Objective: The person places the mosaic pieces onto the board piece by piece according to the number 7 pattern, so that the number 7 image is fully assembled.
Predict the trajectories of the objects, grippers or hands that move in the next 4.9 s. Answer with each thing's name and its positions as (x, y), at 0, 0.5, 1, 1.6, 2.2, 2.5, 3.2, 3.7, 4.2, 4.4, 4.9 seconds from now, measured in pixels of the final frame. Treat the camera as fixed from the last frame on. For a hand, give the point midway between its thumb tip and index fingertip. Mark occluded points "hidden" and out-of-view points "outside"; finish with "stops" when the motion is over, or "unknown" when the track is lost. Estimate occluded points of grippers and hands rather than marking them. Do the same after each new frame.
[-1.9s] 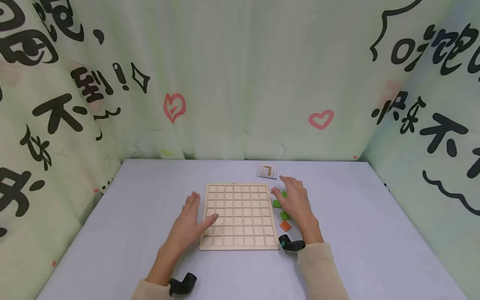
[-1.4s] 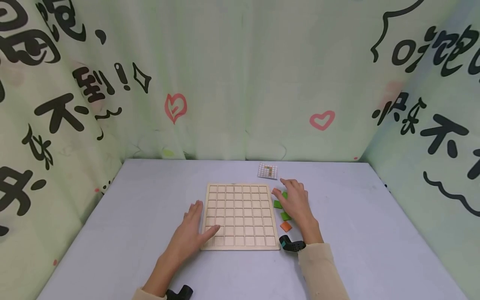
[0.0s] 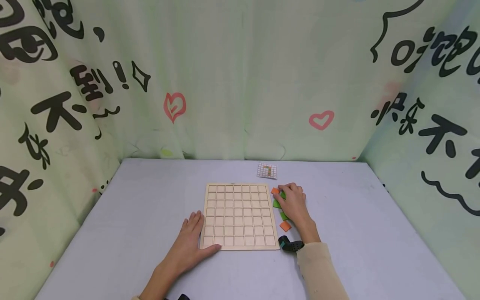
orange square mosaic tile: (275, 191) (275, 191) (275, 191) (276, 192) (274, 192) (274, 191) (268, 189) (264, 189) (261, 189) (260, 187) (250, 186)
right hand: (282, 189) (282, 190) (283, 190) (282, 190) (281, 189) (281, 188) (276, 187) (271, 187) (269, 186) (267, 185) (258, 183)

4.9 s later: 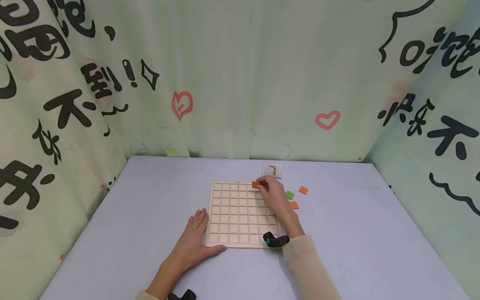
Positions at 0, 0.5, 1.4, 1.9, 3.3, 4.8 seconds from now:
orange square mosaic tile: (255, 185) (249, 186) (238, 192) (236, 194) stops
right hand: (263, 183) (256, 183) (245, 188) (243, 190) stops

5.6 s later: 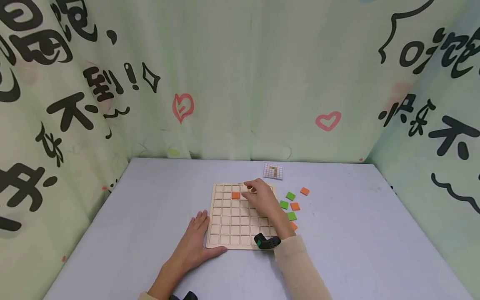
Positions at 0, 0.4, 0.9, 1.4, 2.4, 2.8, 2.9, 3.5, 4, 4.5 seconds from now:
right hand: (249, 187) (256, 183) (266, 180) (275, 178) (289, 179) (293, 182) (294, 183) (295, 188) (295, 191) (294, 194)

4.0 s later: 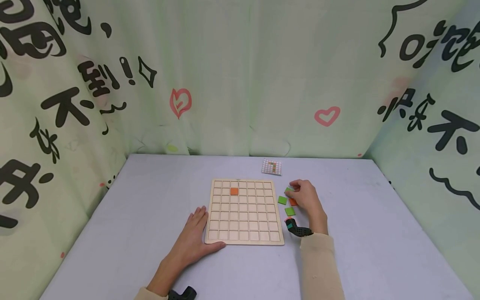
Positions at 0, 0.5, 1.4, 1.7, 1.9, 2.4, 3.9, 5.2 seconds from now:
green square mosaic tile: (289, 191) (288, 191) (289, 189) (288, 188) (288, 188) (286, 186) (281, 182) (264, 184)
right hand: (294, 187) (293, 189) (294, 188) (294, 187) (294, 186) (293, 184) (289, 180) (271, 182)

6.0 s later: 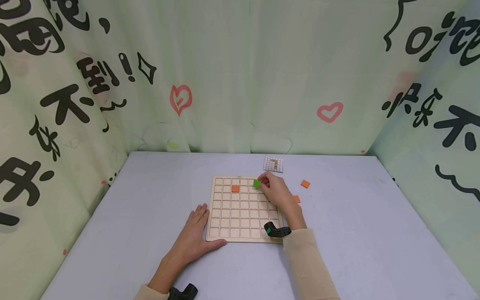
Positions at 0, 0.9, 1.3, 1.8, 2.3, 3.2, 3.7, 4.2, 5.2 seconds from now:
green square mosaic tile: (257, 184) (251, 186) (249, 187) (246, 188) stops
right hand: (265, 181) (258, 183) (256, 184) (253, 185) (252, 185) (252, 186) (252, 186) (251, 186) (255, 182)

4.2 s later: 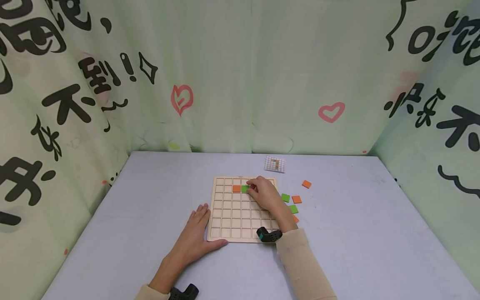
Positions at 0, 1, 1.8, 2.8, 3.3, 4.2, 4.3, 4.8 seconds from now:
right hand: (253, 186) (256, 182) (265, 178) (275, 175) (281, 173) (295, 173) (296, 173) (301, 175)

